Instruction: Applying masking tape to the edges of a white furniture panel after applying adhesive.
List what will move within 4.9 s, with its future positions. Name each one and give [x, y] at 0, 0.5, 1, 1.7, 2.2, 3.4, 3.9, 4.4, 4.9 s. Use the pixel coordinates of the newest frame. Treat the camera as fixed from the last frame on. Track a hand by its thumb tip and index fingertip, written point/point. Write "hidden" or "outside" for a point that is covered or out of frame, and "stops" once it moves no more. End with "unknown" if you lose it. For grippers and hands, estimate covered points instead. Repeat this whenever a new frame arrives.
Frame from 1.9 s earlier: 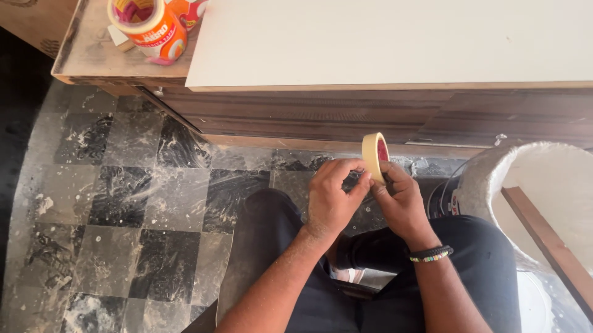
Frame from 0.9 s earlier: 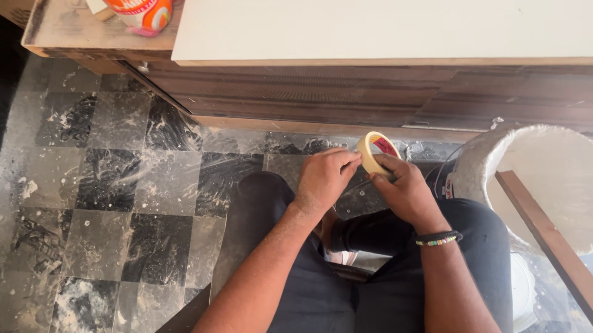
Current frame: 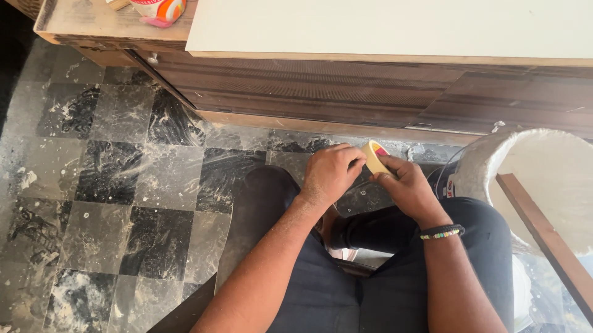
single cream masking tape roll: [377, 160] [371, 167] [376, 169] [353, 188] [239, 123] [229, 110] [357, 143] [346, 120] [385, 122]
left hand: [363, 162]/[360, 160] [359, 159]/[354, 164] [366, 157]/[362, 158] [350, 161]/[367, 144] [235, 105]/[231, 106] [232, 69]/[223, 31] [272, 76]/[247, 22] [356, 73]/[353, 76] [348, 88]/[342, 60]
right hand: [378, 175]/[373, 162] [380, 179]/[371, 168] [384, 179]/[374, 173] [390, 163]/[357, 179] [257, 131]/[266, 106] [244, 80]/[233, 83] [344, 154]/[356, 115] [347, 100]/[339, 85] [336, 99]/[325, 102]

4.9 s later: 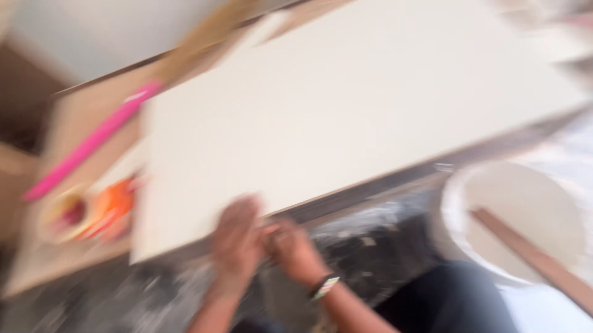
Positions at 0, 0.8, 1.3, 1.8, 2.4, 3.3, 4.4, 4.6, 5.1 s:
single cream masking tape roll: [314, 238] [370, 226] [403, 211] [402, 181] [381, 228] [340, 212] [454, 199] [475, 195] [471, 189]
left hand: [274, 221]/[260, 202] [385, 227]/[368, 198] [412, 187]/[400, 187] [407, 154]/[388, 142] [407, 166]/[406, 143] [340, 173]/[321, 164] [477, 171]/[448, 147] [488, 170]/[460, 153] [468, 142]/[459, 146]
right hand: [273, 225]/[267, 228] [368, 247]/[364, 193] [410, 217]/[405, 174] [403, 173]/[387, 176] [389, 189]/[374, 195] [340, 199]/[327, 199] [442, 187]/[433, 179] [461, 185]/[449, 167] [461, 165]/[447, 164]

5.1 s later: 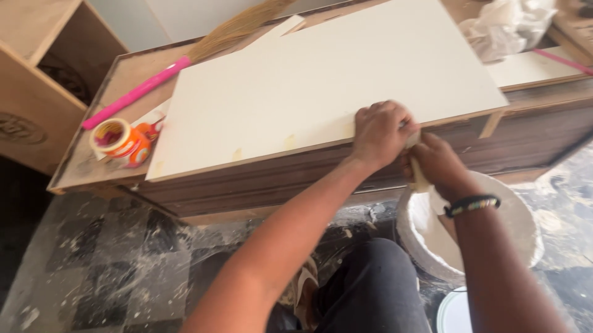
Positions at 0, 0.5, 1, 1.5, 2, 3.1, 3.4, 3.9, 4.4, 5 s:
single cream masking tape roll: [417, 169] [420, 160] [411, 174] [456, 156] [472, 167] [424, 195] [540, 197] [418, 163] [419, 158] [368, 182]
large white furniture panel: [320, 91] [320, 91] [320, 91] [320, 91] [320, 91] [320, 91] [320, 91] [308, 100] [314, 100] [346, 96]
left hand: [417, 128]/[410, 131] [426, 119]/[413, 104] [429, 141]/[422, 109] [459, 138]/[442, 116] [471, 107]/[462, 109] [457, 125]/[458, 101] [440, 172]/[440, 140] [205, 180]/[219, 180] [204, 152]/[212, 151] [220, 97]/[226, 100]
right hand: [412, 148]/[403, 147] [422, 143]/[412, 149] [425, 145]/[411, 152] [446, 156]/[442, 145] [462, 143]/[452, 152] [438, 172]/[434, 168] [553, 178]/[536, 167] [452, 122]/[430, 128] [442, 127]/[439, 122] [394, 163]/[395, 163]

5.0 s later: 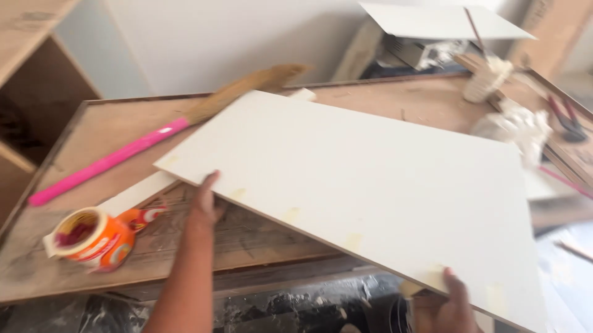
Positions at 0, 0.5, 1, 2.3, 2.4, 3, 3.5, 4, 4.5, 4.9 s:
single cream masking tape roll: [413, 289] [348, 332] outside [473, 310] [460, 315] [438, 332] [425, 320] outside outside outside
large white furniture panel: [375, 185] [344, 218] [336, 212] [316, 229] [313, 227] [308, 240] [295, 219] [305, 239] stops
left hand: [218, 171]/[219, 170] [266, 261]/[261, 263] [308, 267]/[307, 266] [249, 243]/[235, 244] [248, 244]/[206, 238] [239, 304]/[240, 311] outside/[221, 326] outside outside outside
right hand: [449, 273]/[438, 266] [374, 311]/[367, 295] outside [477, 275]/[482, 273] [464, 284]/[467, 279] [440, 297]/[449, 288] [430, 290]/[436, 282] outside outside outside

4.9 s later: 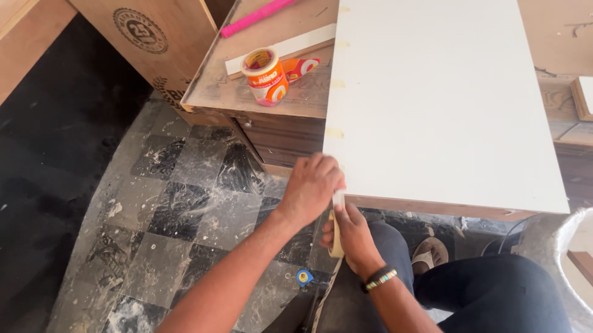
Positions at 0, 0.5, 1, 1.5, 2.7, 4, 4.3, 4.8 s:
single cream masking tape roll: [336, 231] [329, 230] [304, 229] [390, 239] [371, 226] [427, 232] [418, 230] [453, 244]
left hand: [343, 188]/[336, 186] [343, 183]/[313, 156] [338, 202]/[342, 169] [398, 233]/[384, 182] [402, 200]/[411, 163] [442, 195]/[445, 174] [448, 204]/[449, 163] [451, 210]/[453, 161]
right hand: [337, 207]/[328, 213] [336, 200]/[324, 206] [327, 208]/[321, 211] [383, 246]/[393, 212] [392, 203]/[382, 203] [433, 204]/[417, 208] [431, 207]/[415, 211] [448, 231]/[448, 212]

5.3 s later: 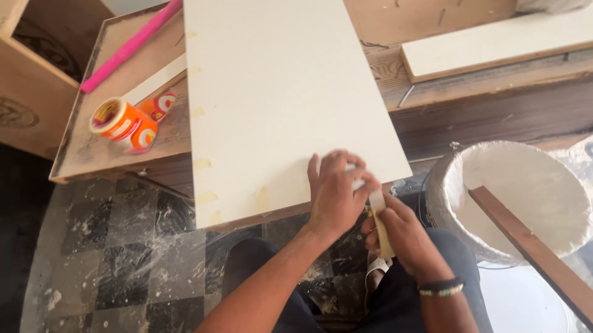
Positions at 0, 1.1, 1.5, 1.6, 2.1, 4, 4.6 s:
single cream masking tape roll: [383, 231] [396, 227] [436, 104] [405, 102] [402, 102] hidden [372, 175]
large white furniture panel: [280, 93] [280, 93] [280, 93] [250, 85] [266, 90] [368, 96] [326, 89]
left hand: [376, 186]/[369, 186] [384, 205]/[377, 160] [232, 130]/[206, 122] [201, 126]/[180, 133] [206, 122]/[210, 149] [338, 51]/[323, 24] [225, 199]/[214, 160]
right hand: [381, 211]/[365, 202] [425, 203]/[408, 196] [426, 83]/[422, 62] [385, 88]/[378, 80] [361, 88]/[368, 98] [379, 199]/[390, 197] [385, 135]/[379, 141]

